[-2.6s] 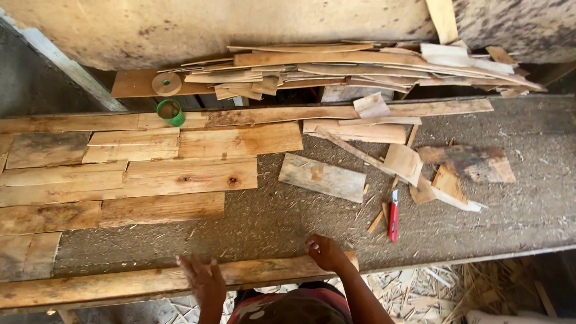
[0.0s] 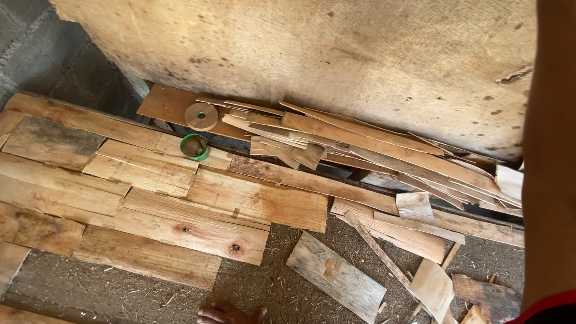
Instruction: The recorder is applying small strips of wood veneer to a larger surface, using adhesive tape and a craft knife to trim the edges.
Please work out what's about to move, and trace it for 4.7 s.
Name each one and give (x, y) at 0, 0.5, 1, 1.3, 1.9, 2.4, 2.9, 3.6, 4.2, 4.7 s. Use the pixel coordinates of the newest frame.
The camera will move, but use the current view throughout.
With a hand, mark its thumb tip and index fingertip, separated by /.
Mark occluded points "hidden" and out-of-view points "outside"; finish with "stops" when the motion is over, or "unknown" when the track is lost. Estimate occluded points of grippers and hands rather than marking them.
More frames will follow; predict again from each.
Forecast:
bunch of short tan veneer pieces: hidden hidden (532, 101) (446, 262) outside outside outside outside stops
gray weathered veneer strip: (336, 276) (336, 276) (336, 276) (336, 276) (336, 276) (336, 276) (336, 276) (324, 317) outside outside
scrap of brown adhesive tape: (331, 268) (331, 268) (331, 268) (331, 268) (331, 268) (331, 268) (331, 268) (331, 268) outside hidden

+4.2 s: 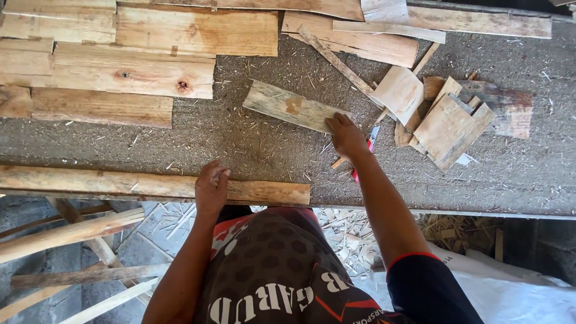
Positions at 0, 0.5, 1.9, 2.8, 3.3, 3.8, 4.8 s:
gray weathered veneer strip: (297, 107) (323, 106) (276, 183) (248, 182) (252, 160) (187, 157) (163, 151)
red craft knife: (368, 148) (368, 148) (368, 148) (368, 148) (368, 148) (368, 148) (388, 164)
scrap of brown adhesive tape: (293, 105) hidden (303, 122) stops
left hand: (227, 171)/(225, 169) (236, 170)/(235, 167) (211, 208)/(213, 205) (171, 194)/(174, 196) (145, 226)/(145, 222) (170, 189)/(170, 185) (156, 180)/(150, 183)
right hand: (333, 135)/(328, 118) (365, 129)/(367, 123) (323, 175)/(321, 170) (293, 186)/(291, 180) (289, 181)/(291, 173) (232, 178)/(232, 170) (380, 177)/(393, 176)

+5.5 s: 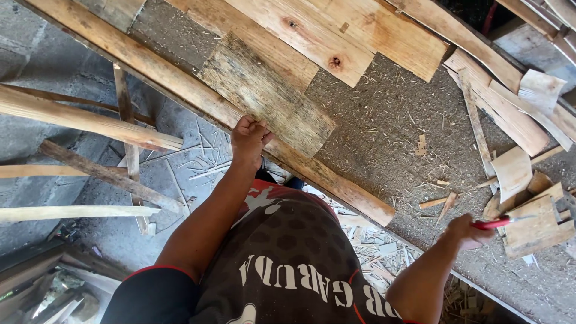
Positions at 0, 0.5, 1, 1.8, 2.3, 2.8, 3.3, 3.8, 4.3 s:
gray weathered veneer strip: (267, 97) (260, 86) (228, 59) (210, 39) (209, 37) stops
red craft knife: (495, 223) (375, 135) (292, 75) (272, 52) (270, 52) (263, 48) stops
left hand: (265, 120)/(261, 121) (257, 109)/(252, 110) (228, 85)/(225, 86) (154, 51)/(151, 38) (156, 54)/(152, 33) (157, 56)/(152, 35) (159, 54)/(152, 34) stops
right hand: (475, 215)/(482, 221) (358, 137)/(361, 131) (279, 91)/(285, 94) (263, 68)/(268, 70) (262, 68)/(267, 69) (257, 66)/(264, 70) (256, 65)/(266, 70) (255, 66)/(268, 67) (257, 69)/(272, 68)

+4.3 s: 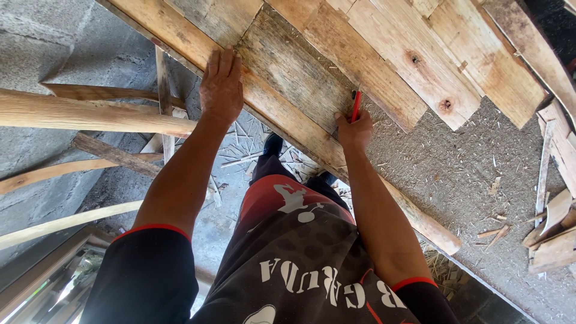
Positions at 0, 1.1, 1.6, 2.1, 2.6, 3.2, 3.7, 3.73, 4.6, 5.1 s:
gray weathered veneer strip: (297, 69) (298, 72) (302, 77) (302, 71) (298, 75) (288, 78) (292, 80) (291, 79) (292, 78) (287, 81)
red craft knife: (356, 105) (366, 109) (362, 110) (363, 106) (325, 47) (259, 24) (271, 13) (279, 9) (347, 93) (284, 45)
left hand: (239, 77)/(236, 54) (266, 77)/(246, 48) (283, 63)/(253, 48) (293, 48)/(255, 32) (296, 57)/(250, 36) (290, 62)/(248, 39) (291, 59)/(245, 39) (291, 58)/(245, 39) (289, 58)/(250, 37) (284, 59)/(250, 37)
right hand: (336, 116)/(351, 119) (344, 114)/(353, 120) (340, 119)/(353, 124) (343, 116)/(355, 119) (323, 53)/(326, 54) (275, 24)/(266, 17) (280, 19)/(281, 16) (282, 17)/(285, 16) (346, 103)/(344, 96) (294, 57)/(286, 35)

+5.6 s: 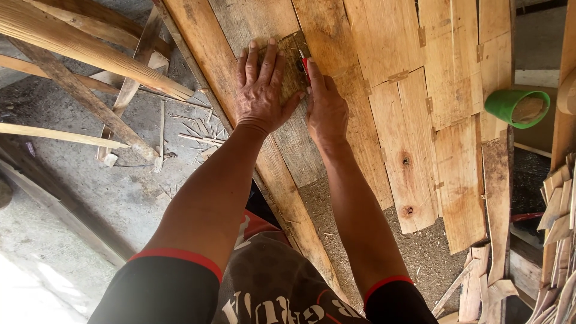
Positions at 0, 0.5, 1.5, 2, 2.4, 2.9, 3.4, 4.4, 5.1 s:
gray weathered veneer strip: (292, 114) (293, 116) (292, 117) (290, 115) (293, 114) (297, 112) (300, 109) (302, 113) (302, 98)
red craft knife: (305, 66) (304, 62) (310, 83) (317, 103) (327, 121) (352, 177) (309, 186) (324, 214) (343, 187)
left hand: (302, 91)/(279, 48) (302, 91)/(279, 49) (298, 92)/(276, 50) (299, 91)/(275, 48) (300, 90)/(276, 48) (303, 88)/(279, 44) (307, 90)/(279, 48) (304, 90)/(278, 47) (242, 31)/(248, 13)
right hand: (312, 88)/(315, 59) (315, 87)/(313, 56) (320, 103)/(315, 79) (328, 125)/(324, 101) (337, 146)/(335, 119) (348, 185)/(351, 171) (308, 190)/(314, 187) (318, 221)/(322, 220) (330, 195)/(330, 193)

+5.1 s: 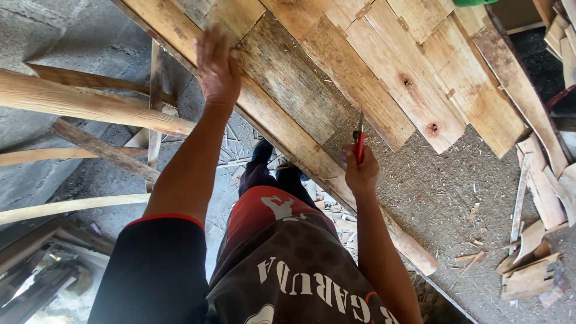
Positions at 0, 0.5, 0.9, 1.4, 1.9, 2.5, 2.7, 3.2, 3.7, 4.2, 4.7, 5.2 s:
gray weathered veneer strip: (291, 79) (291, 69) (290, 70) (287, 70) (311, 66) (322, 77) stops
red craft knife: (360, 145) (347, 120) (344, 122) (333, 126) (384, 167) (424, 203) (424, 202) (421, 211) stops
scrap of brown adhesive tape: (473, 212) (473, 212) (473, 212) (473, 212) (473, 212) (473, 212) (473, 212) (473, 212) (461, 211) (469, 226) stops
left hand: (223, 44)/(222, 31) (264, 73)/(240, 33) (262, 73)/(239, 34) (265, 70)/(243, 30) (286, 70)/(269, 29) (301, 72)/(287, 35) (301, 101)/(282, 62) (296, 184)/(283, 160) (299, 191)/(287, 172) (364, 181)/(361, 165) (450, 130)/(450, 123) (458, 128)/(442, 130)
right hand: (349, 150)/(349, 149) (336, 128)/(335, 125) (333, 129)/(334, 126) (328, 132)/(330, 132) (378, 167)/(381, 167) (413, 205)/(425, 206) (409, 206)/(424, 204) (463, 230)/(464, 227) (456, 219)/(457, 223) (463, 244)/(464, 247) (421, 228)/(419, 224) (423, 215)/(420, 210)

